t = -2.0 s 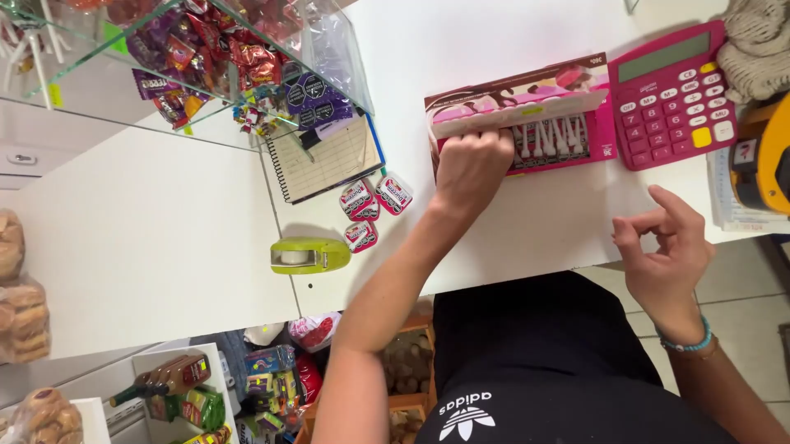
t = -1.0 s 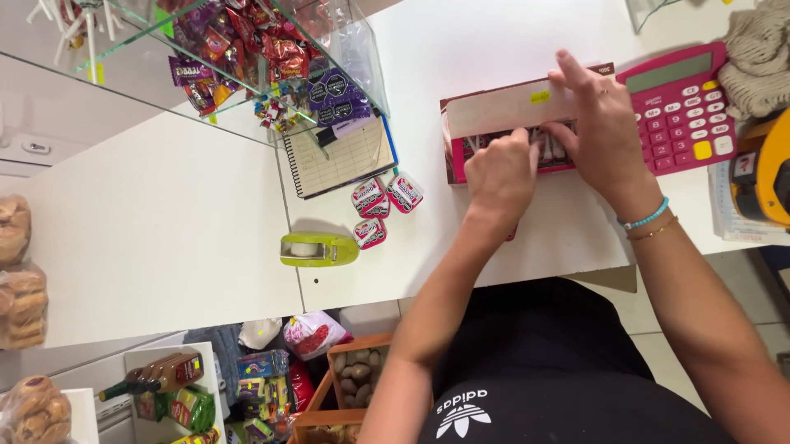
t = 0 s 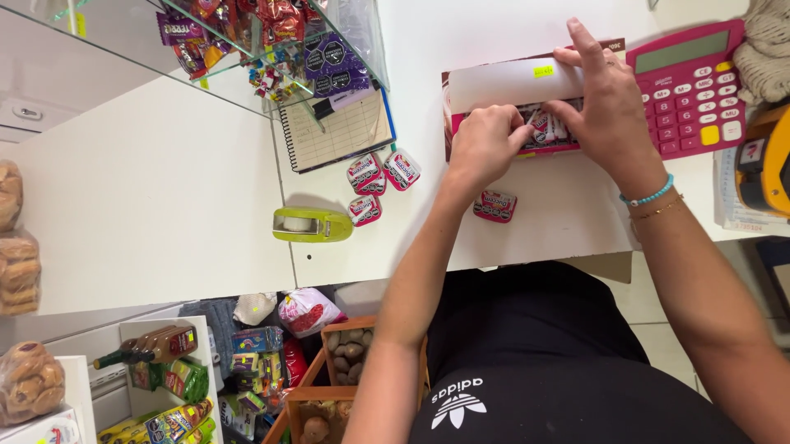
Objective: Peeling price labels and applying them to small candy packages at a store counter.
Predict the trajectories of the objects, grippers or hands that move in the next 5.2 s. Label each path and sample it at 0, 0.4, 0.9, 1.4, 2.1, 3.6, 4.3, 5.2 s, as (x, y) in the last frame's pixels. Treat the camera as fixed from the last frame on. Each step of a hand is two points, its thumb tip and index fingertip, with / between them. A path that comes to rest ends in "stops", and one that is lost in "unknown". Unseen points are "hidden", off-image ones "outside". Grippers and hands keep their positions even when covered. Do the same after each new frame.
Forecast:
left hand: (530, 126)/(519, 135) (522, 128)/(512, 137) (513, 127)/(505, 137) (517, 124)/(504, 127) (517, 124)/(506, 140) (497, 200)/(494, 186) (508, 216)/(497, 188) (493, 225)/(474, 188)
right hand: (546, 107)/(571, 23) (543, 103)/(571, 19) (537, 103)/(571, 19) (526, 96)/(570, 16) (528, 89)/(554, 10) (532, 196)/(524, 195) (521, 210)/(520, 153) (518, 202)/(520, 201)

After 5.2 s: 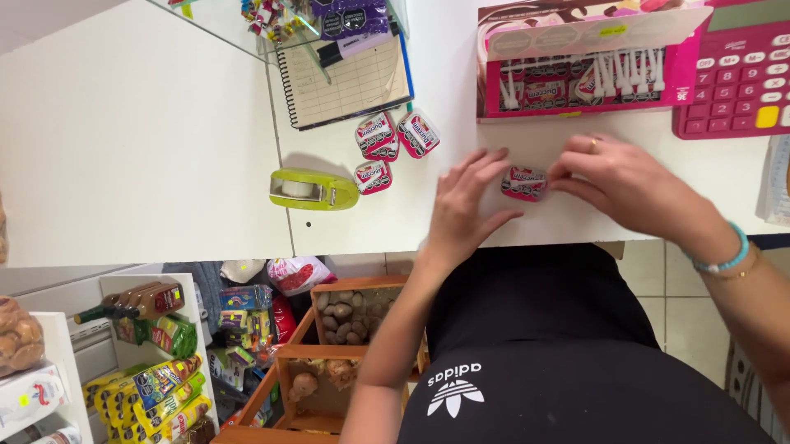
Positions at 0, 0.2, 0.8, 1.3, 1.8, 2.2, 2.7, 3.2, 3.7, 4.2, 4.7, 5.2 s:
pink candy display box: (588, 59) (588, 59) (588, 59) (588, 59) (588, 59) (588, 59) (588, 59) (588, 59) (590, 45) (601, 43) (607, 40) (592, 37)
small pink candy tub: (523, 184) (525, 184) (523, 183) (517, 186) (483, 190) (405, 171) stops
small pink candy tub: hidden hidden hidden hidden hidden hidden (539, 82) (508, 188) stops
left hand: (521, 208)/(507, 165) (517, 195)/(511, 183) (523, 203)/(525, 189) (513, 193)/(520, 193) (479, 202)/(487, 196) (441, 189)/(450, 184) (487, 203)/(503, 199) (467, 155)/(466, 144) (509, 57)/(498, 50) (490, 57)/(499, 62) (496, 63)/(503, 51) (479, 106)/(475, 96)
right hand: (554, 185)/(555, 183) (542, 174)/(549, 174) (531, 167)/(544, 166) (527, 181)/(527, 179) (545, 181)/(555, 178) (574, 124)/(576, 122) (533, 71)/(541, 76) (546, 109)/(546, 109) (519, 79)/(537, 80) (527, 78)/(537, 103) (528, 75)/(544, 98) (524, 174)/(533, 172)

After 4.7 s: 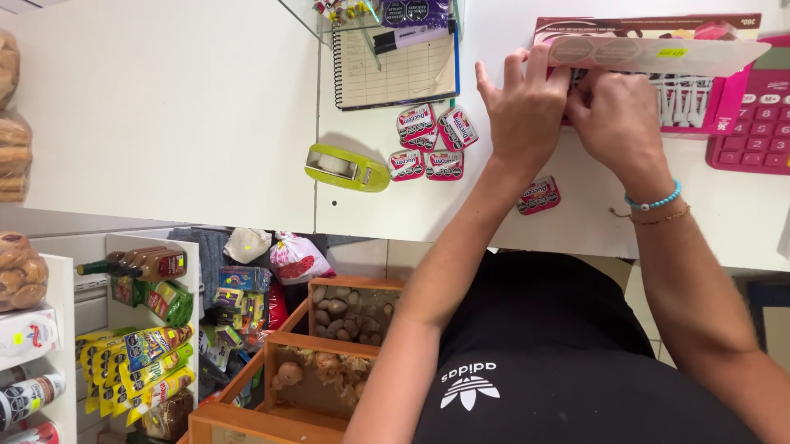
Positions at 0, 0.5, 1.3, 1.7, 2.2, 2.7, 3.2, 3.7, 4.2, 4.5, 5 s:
small pink candy tub: (537, 196) (537, 196) (523, 198) (483, 197) stops
left hand: (547, 74)/(557, 64) (527, 111)/(525, 101) (522, 211)/(508, 180) (482, 212)/(461, 185) (377, 192)/(351, 194) (374, 182)/(353, 172) (370, 188)/(356, 172) (371, 190)/(364, 174) (363, 195)/(369, 174) (358, 201)/(366, 175) (445, 237)/(411, 195)
right hand: (573, 92)/(585, 116) (559, 182)/(568, 181) (535, 193)/(529, 188) (477, 176)/(471, 170) (354, 168)/(366, 176) (381, 172)/(391, 179) (388, 176)/(392, 187) (386, 178)/(394, 188) (395, 183)/(398, 190) (397, 231)/(404, 235) (450, 238)/(460, 242)

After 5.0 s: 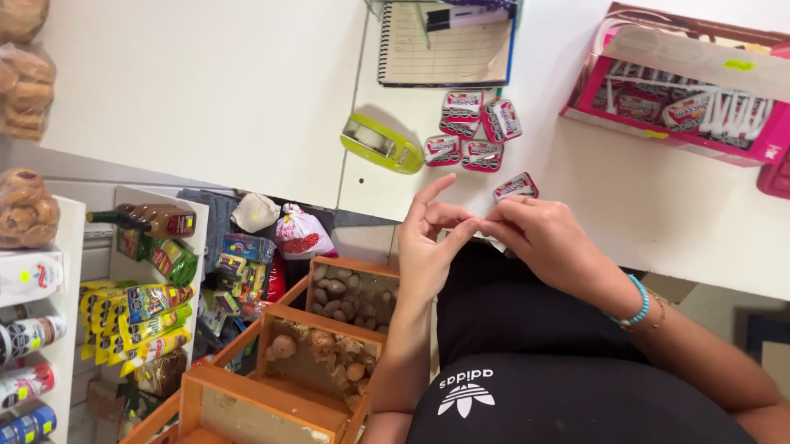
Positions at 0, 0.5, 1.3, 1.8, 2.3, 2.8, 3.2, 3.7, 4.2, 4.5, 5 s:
small pink candy tub: (516, 190) (516, 190) (514, 193) (511, 190) (512, 192) (519, 201) (521, 152) (512, 149) stops
small pink candy tub: hidden hidden hidden hidden hidden hidden hidden hidden (679, 104) (633, 145) (585, 170)
left hand: (479, 223)/(450, 175) (508, 213)/(481, 169) (507, 212)/(499, 199) (516, 213)/(510, 198) (507, 212)/(511, 205) (507, 208)/(511, 211) (488, 204)/(490, 198) (525, 205)/(531, 198) (532, 206)/(539, 202) (524, 203)/(529, 197) (585, 99)/(593, 85)
right hand: (484, 225)/(493, 231) (533, 235)/(526, 210) (530, 173)/(532, 187) (506, 190)/(508, 178) (509, 171)/(512, 150) (517, 190)/(525, 183) (528, 138)/(550, 147) (710, 98)/(681, 94) (699, 89)/(679, 99) (673, 127)/(660, 121) (591, 83)/(614, 96)

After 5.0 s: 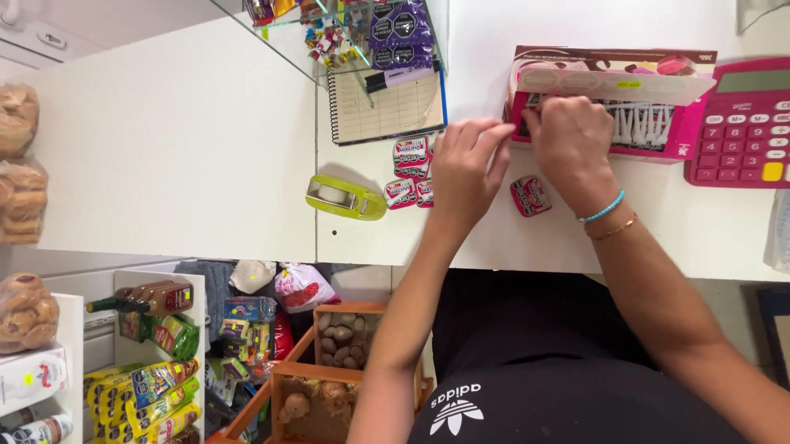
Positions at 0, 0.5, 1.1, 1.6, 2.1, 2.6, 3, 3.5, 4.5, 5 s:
pink candy display box: (611, 104) (610, 105) (610, 104) (609, 100) (613, 101) (609, 85) (605, 97) stops
tiny white plastic spoon: hidden hidden hidden hidden hidden (602, 171) (539, 198) (527, 191) stops
left hand: (508, 138)/(511, 126) (530, 97)/(545, 88) (526, 99)/(537, 111) (543, 104)/(556, 94) (556, 108)/(560, 117) (521, 102)/(531, 105) (546, 223)/(519, 159) (542, 207)/(520, 161) (369, 214)/(340, 214) (361, 216)/(354, 205)
right hand: (523, 116)/(546, 124) (550, 114)/(558, 127) (549, 117)/(557, 134) (555, 112)/(558, 121) (561, 129)/(570, 144) (600, 175)/(611, 174) (541, 203)/(550, 199) (530, 196)/(537, 193) (352, 197)/(359, 201) (375, 203)/(384, 213)

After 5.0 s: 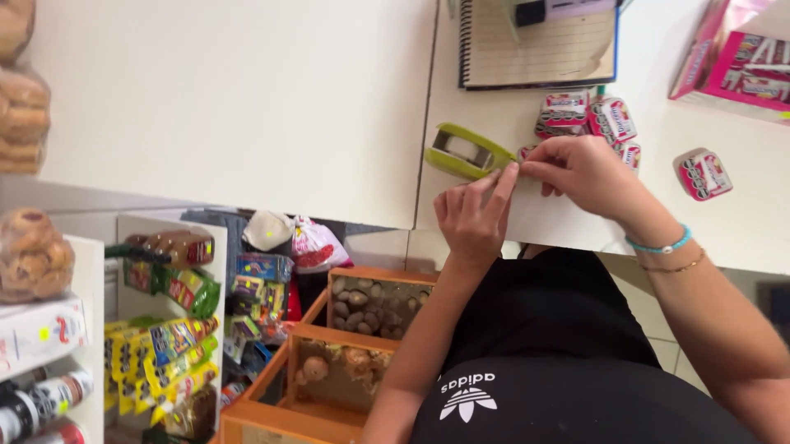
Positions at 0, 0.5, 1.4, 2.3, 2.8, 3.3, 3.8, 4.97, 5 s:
small pink candy tub: (704, 174) (704, 174) (704, 174) (710, 177) (705, 177) (727, 176) (684, 175) (590, 138) (590, 138)
tiny white plastic spoon: (705, 174) (705, 174) (705, 174) (707, 176) (717, 175) (729, 174) hidden hidden hidden
left hand: (513, 182)/(512, 167) (515, 205)/(512, 172) outside (730, 209)/(716, 154) (740, 193)/(732, 171) (741, 194)/(726, 179) (702, 196)/(677, 194) (686, 223)/(690, 211) (670, 222)/(676, 209)
right hand: (520, 168)/(526, 180) (645, 210)/(634, 220) outside (735, 170)/(725, 177) (715, 166)/(712, 171) (720, 164)/(757, 165) (764, 192)/(777, 186) outside outside

